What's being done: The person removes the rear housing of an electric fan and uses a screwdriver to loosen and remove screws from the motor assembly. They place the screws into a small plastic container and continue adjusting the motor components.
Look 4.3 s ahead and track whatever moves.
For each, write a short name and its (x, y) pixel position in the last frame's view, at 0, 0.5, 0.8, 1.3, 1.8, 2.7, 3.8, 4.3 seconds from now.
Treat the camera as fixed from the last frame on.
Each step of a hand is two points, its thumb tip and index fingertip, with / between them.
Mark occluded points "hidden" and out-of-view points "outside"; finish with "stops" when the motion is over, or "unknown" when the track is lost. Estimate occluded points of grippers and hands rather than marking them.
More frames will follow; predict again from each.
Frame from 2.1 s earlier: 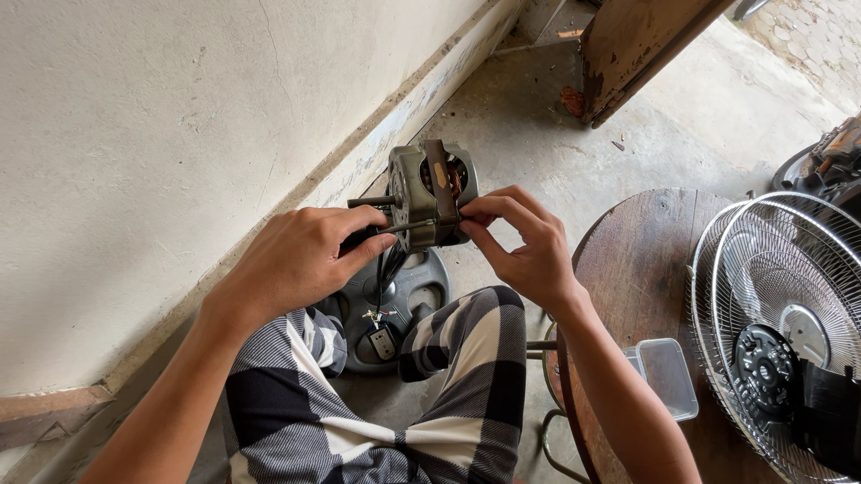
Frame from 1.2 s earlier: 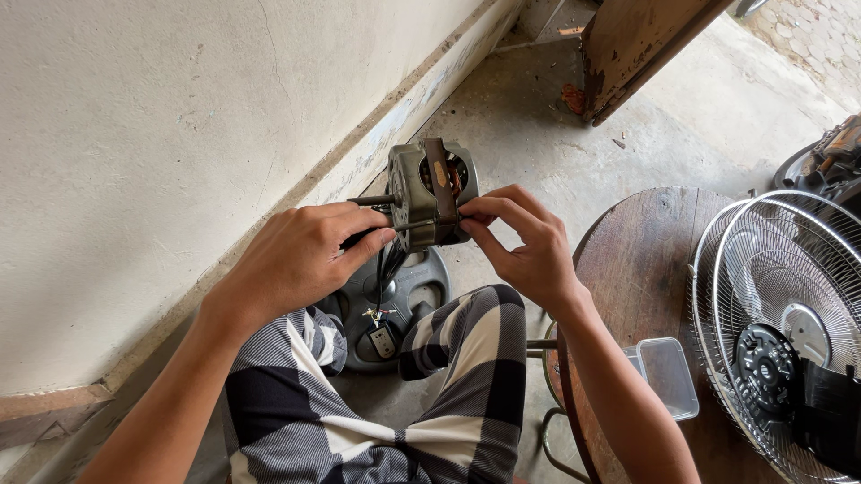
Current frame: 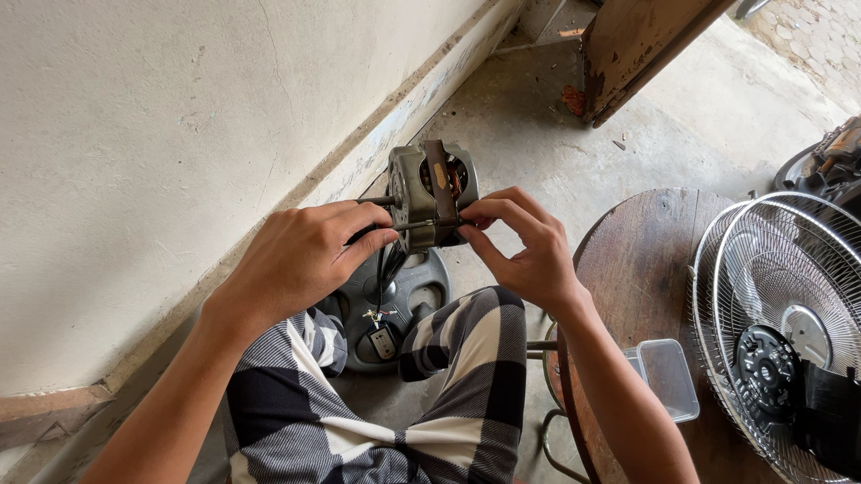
black-handled screwdriver: (378, 230) (381, 229) (401, 229) (400, 230) (399, 232) (378, 271) (434, 367) (441, 372)
small metal nut: hidden hidden hidden hidden hidden (468, 236) (481, 368) (486, 378)
left hand: (389, 244)/(385, 237) (390, 245)/(382, 235) (392, 245)/(385, 234) (391, 242)/(381, 239) (389, 242)/(382, 239) (398, 283)/(391, 271) (472, 378)/(464, 361) (475, 387)/(472, 369)
right hand: (465, 231)/(465, 213) (466, 227)/(466, 210) (466, 229)/(467, 212) (466, 228)/(465, 213) (468, 228)/(468, 213) (473, 244)/(473, 228) (482, 375)/(480, 361) (486, 383)/(483, 369)

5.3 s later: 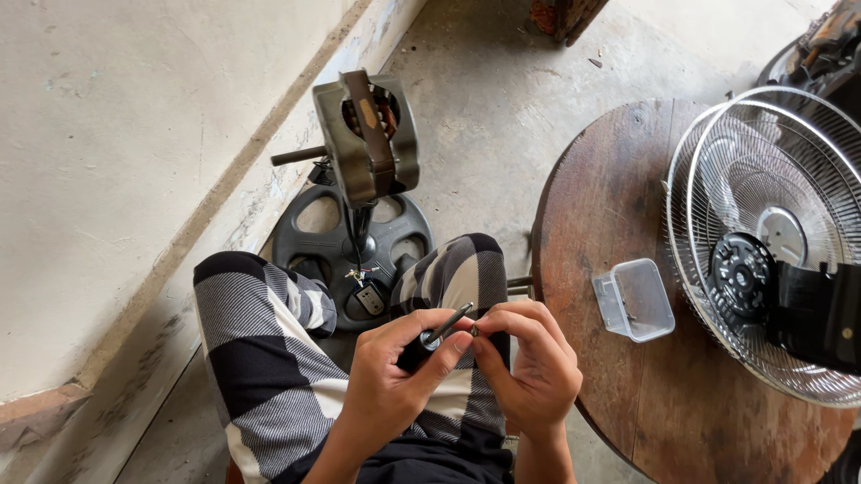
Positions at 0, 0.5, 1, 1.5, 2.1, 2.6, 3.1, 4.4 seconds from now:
black-handled screwdriver: (432, 339) (477, 344) (519, 339) (547, 327) (542, 307) (542, 304) (542, 303) (425, 298)
small metal nut: (475, 329) (531, 343) (580, 347) (605, 332) (593, 300) (586, 294) stops
left hand: (465, 337)/(467, 320) (510, 347)/(513, 341) (546, 346)/(546, 351) (573, 333)/(568, 337) (560, 311)/(552, 312) (560, 308)/(552, 309) (560, 308)/(552, 309) (437, 295)/(446, 296)
right hand: (473, 334)/(487, 316) (515, 347)/(536, 335) (556, 353)/(578, 340) (580, 343)/(595, 332) (573, 316)/(585, 307) (569, 314)/(580, 303) (570, 314)/(578, 304) (495, 289)/(500, 273)

